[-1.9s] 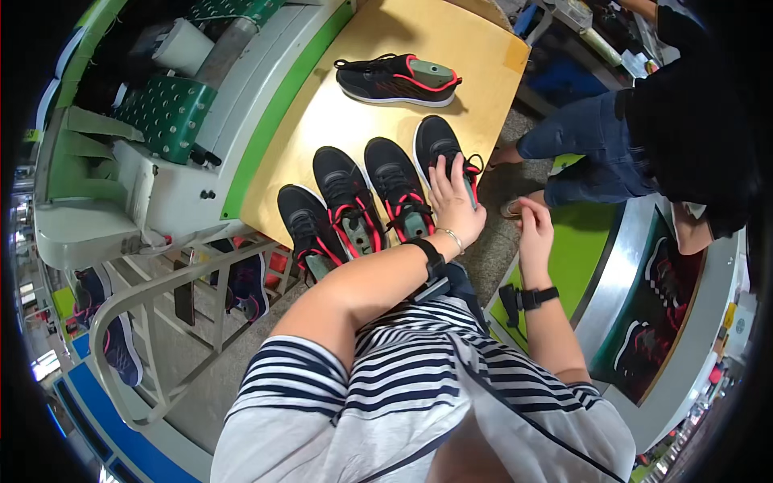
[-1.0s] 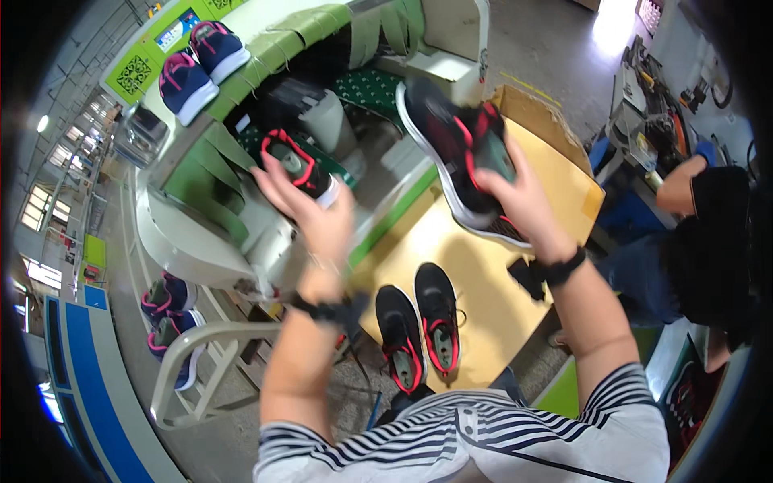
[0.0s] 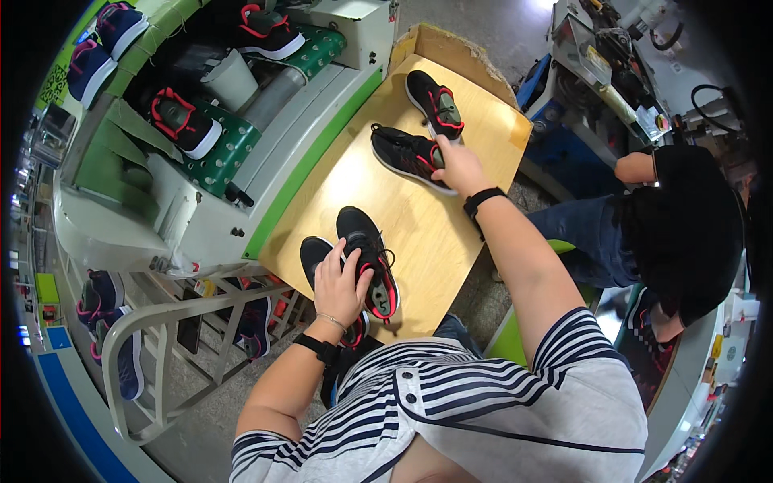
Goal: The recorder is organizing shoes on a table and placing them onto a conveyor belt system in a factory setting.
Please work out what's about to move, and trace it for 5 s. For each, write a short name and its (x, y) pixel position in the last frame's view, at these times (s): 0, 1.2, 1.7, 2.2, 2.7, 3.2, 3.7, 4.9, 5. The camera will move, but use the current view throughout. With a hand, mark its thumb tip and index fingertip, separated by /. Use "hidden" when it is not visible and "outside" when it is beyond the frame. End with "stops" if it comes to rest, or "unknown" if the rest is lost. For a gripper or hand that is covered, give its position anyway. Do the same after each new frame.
black sneaker with red collar: (411, 158) (397, 218) (404, 218) (402, 216) (402, 217) (408, 218) (400, 223) (172, 108) (172, 108)
black sneaker with red collar: (435, 104) (439, 214) (450, 216) (442, 214) (443, 215) (446, 215) (459, 204) (235, 28) (235, 28)
black sneaker with red collar: hidden hidden hidden hidden (362, 159) (362, 159) (362, 159) (455, 218) (474, 221)
left hand: (367, 272)/(355, 250) (345, 246)/(334, 230) (378, 204)/(377, 196) (410, 216)/(407, 215) (392, 208)/(391, 209) (433, 234)/(412, 198) (386, 217)/(366, 193) (380, 292)/(363, 254) (385, 287)/(370, 248)
right hand: (434, 177)/(438, 141) (447, 222)/(452, 178) (481, 230)/(477, 220) (453, 221)/(456, 217) (457, 220)/(463, 222) (457, 229)/(464, 210) (476, 227)/(480, 215) (496, 213)/(475, 185) (495, 217)/(497, 199)

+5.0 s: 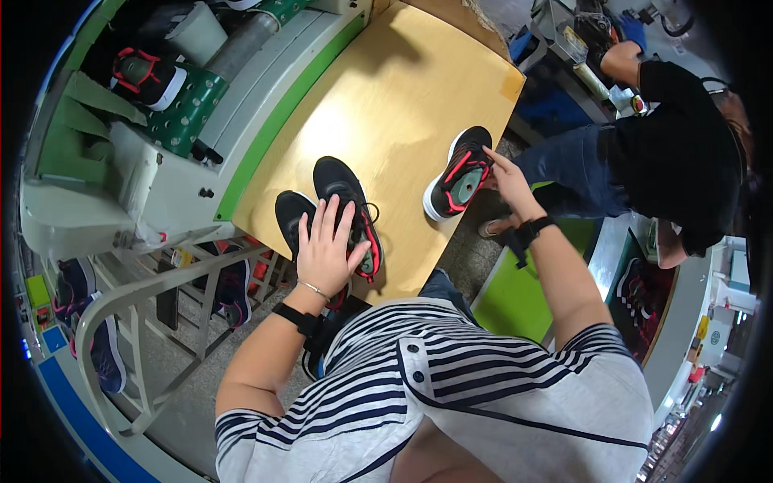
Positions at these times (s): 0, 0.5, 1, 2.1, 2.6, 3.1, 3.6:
black sneaker with red collar: (459, 174) (400, 207) (401, 213) (405, 208) (398, 224) stops
black sneaker with red collar: hidden hidden (356, 111) (356, 111) (379, 110) (432, 189) (436, 204)
left hand: (366, 245)/(349, 204) (364, 241)/(346, 202) (362, 242)/(344, 204) (354, 176)/(319, 141) (404, 121)/(392, 121) (332, 201)/(326, 183) (324, 212)/(315, 209)
right hand: (482, 170)/(484, 151) (406, 234)/(413, 184) (420, 235)/(417, 224) (414, 250)/(423, 212) (457, 232)/(444, 207) (434, 222)/(451, 180) (461, 183)/(459, 176)

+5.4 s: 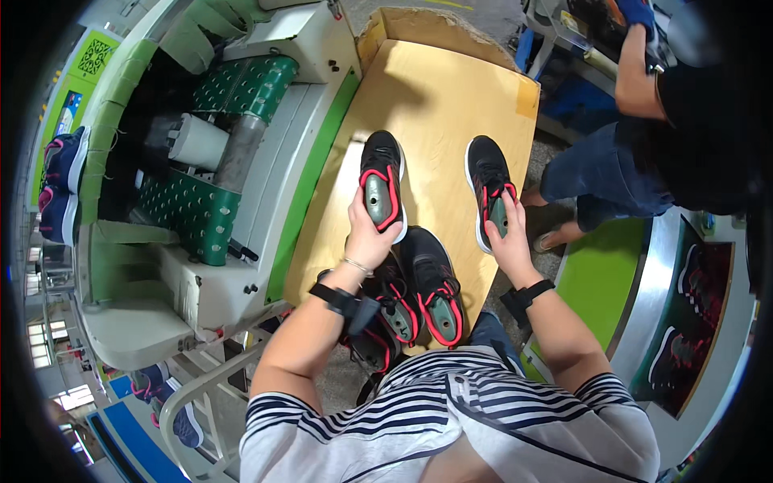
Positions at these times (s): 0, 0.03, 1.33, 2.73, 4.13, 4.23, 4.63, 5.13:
black sneaker with red collar: (490, 191) (491, 192) (495, 192) (184, 113) stops
black sneaker with red collar: (382, 184) (384, 185) (385, 184) (152, 227) stops
black sneaker with red collar: hidden hidden (526, 43) (357, 174) (464, 230) (464, 229) (457, 218) (223, 239)
left hand: (396, 215)/(361, 184) (393, 215)/(362, 187) (386, 194)/(349, 174) (405, 311)/(377, 275) (430, 295)/(404, 253) (468, 269)/(433, 225) (505, 236)/(451, 217) (247, 246)/(207, 208)
right hand: (490, 224)/(505, 191) (491, 224)/(506, 190) (493, 221)/(507, 189) (361, 187)/(385, 171) (478, 255)/(484, 233) (475, 242)/(481, 218) (547, 268)/(545, 259) (448, 315)/(459, 263)

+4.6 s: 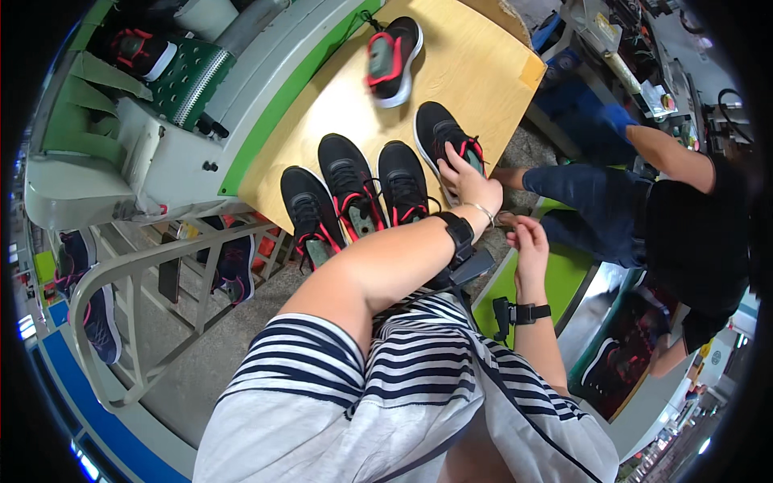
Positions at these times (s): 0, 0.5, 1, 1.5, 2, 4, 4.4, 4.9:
black sneaker with red collar: (351, 187) (351, 187) (351, 187) (351, 187) (351, 187) (370, 223) (376, 172) outside
black sneaker with red collar: (403, 187) (417, 206) (398, 0) outside stops
black sneaker with red collar: (448, 150) (248, 42) (133, 36) stops
black sneaker with red collar: (394, 60) (394, 60) (394, 60) (394, 60) (426, 171) (324, 106) (211, 73) (203, 76)
left hand: (490, 181)/(442, 147) (256, 67)/(226, 25) (250, 102)/(174, 98) (362, 227)/(345, 189) (358, 219)/(347, 185) (329, 129)/(283, 89) (218, 57)/(152, 68) (191, 53)/(154, 50)
right hand: (524, 224)/(522, 216) (417, 245)/(439, 194) (443, 34)/outside outside (434, 196)/(447, 152) (381, 229)/(401, 170) (404, 181)/(412, 147) outside

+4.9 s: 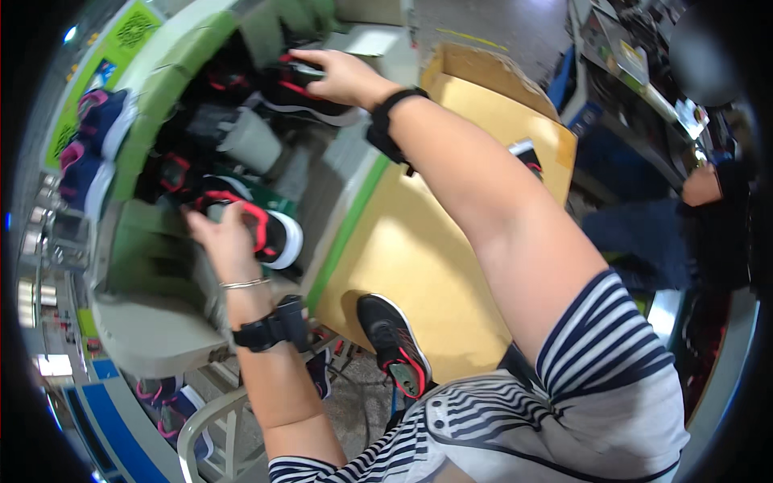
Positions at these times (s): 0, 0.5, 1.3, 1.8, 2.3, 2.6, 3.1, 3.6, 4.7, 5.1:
black sneaker with red collar: (393, 344) (393, 344) (402, 327) (407, 322) (407, 322) (417, 333) (462, 312) stops
black sneaker with red collar: (308, 91) (275, 97) (275, 97) (275, 97) (275, 97) (275, 97) (275, 97) (275, 97) hidden hidden
black sneaker with red collar: (248, 223) (216, 225) (190, 193) (190, 193) (190, 193) (190, 193) (190, 193) (190, 193) hidden hidden
black sneaker with red collar: (527, 158) (492, 212) (487, 325) (489, 344) (491, 344) (494, 332) (511, 295) (515, 301) (504, 324) (504, 325)
black sneaker with red collar: hidden hidden (447, 160) (447, 160) (447, 160) (447, 160) (447, 160) (406, 228) (416, 348) (417, 349)
left hand: (231, 205)/(190, 197) (200, 197)/(156, 215) (424, 348)/(376, 320) (422, 339)/(386, 311) (421, 340)/(383, 313) (426, 343)/(397, 322) (439, 225)/(414, 212) (402, 258)/(373, 229) (418, 372)/(419, 360) (411, 350)/(412, 341)
right hand: (304, 89)/(294, 46) (499, 235)/(521, 193) (498, 347)/(511, 298) (508, 303)/(506, 294) (497, 317)/(501, 312) (481, 347)/(498, 310) (506, 327)/(514, 306) (507, 328)/(515, 306) (512, 315)/(523, 293) (511, 315)/(523, 293)

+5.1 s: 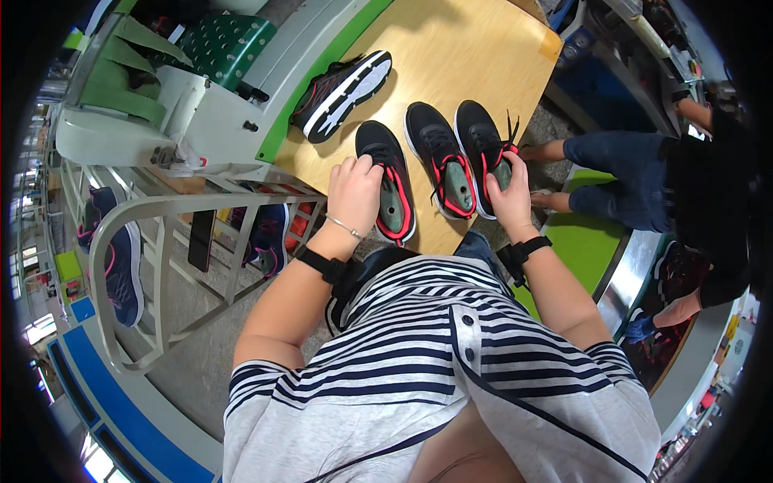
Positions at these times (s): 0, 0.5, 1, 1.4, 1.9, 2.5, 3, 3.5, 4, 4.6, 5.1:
black sneaker with red collar: (342, 95) (342, 95) (342, 95) (337, 99) (373, 104) (325, 175) (335, 165) (341, 165) (331, 164) (335, 163) (338, 161)
left hand: (379, 185)/(382, 175) (376, 186)/(379, 183) (378, 181)/(377, 163) (296, 114)/(284, 127) (364, 121)/(337, 90) (334, 208)/(308, 195) (351, 198)/(332, 190) (315, 178)/(314, 170) (339, 192)/(335, 184) (327, 169)/(324, 158) (336, 93)/(343, 73)

